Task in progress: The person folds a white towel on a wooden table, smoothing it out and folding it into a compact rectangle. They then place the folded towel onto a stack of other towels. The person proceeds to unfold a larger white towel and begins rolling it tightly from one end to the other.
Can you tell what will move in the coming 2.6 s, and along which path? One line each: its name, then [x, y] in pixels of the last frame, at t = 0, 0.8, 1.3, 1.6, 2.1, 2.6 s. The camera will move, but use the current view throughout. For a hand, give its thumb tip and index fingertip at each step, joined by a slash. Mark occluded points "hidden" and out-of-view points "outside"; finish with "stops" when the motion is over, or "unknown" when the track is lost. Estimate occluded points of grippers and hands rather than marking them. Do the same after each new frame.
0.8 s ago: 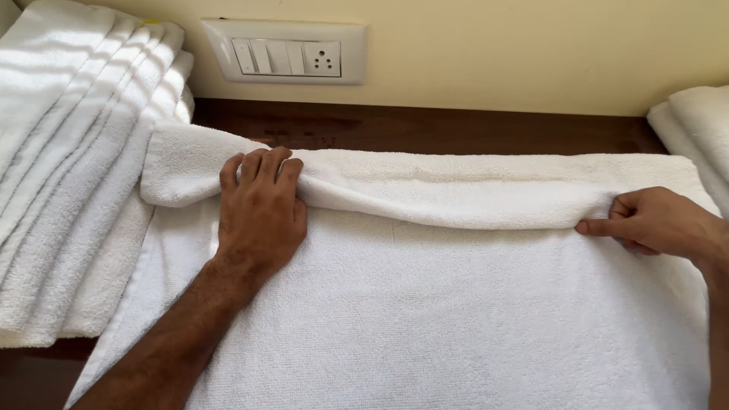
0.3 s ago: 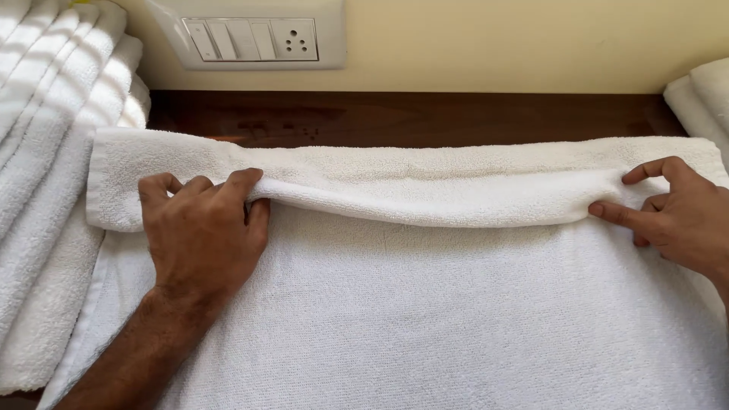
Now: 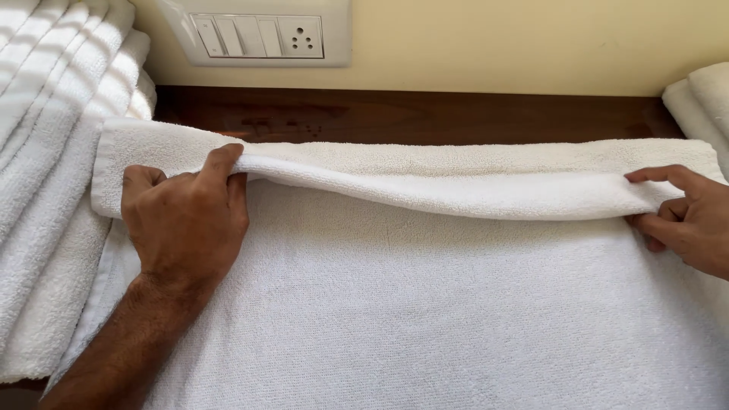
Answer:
left hand: [245, 178]/[234, 151] [260, 184]/[200, 103] [283, 201]/[270, 190] [320, 227]/[318, 163] [295, 202]/[270, 144] [297, 208]/[269, 147]
right hand: [627, 225]/[643, 186] [622, 179]/[701, 125] [615, 181]/[675, 139] [605, 182]/[628, 173] [570, 192]/[595, 142] [574, 194]/[596, 146]

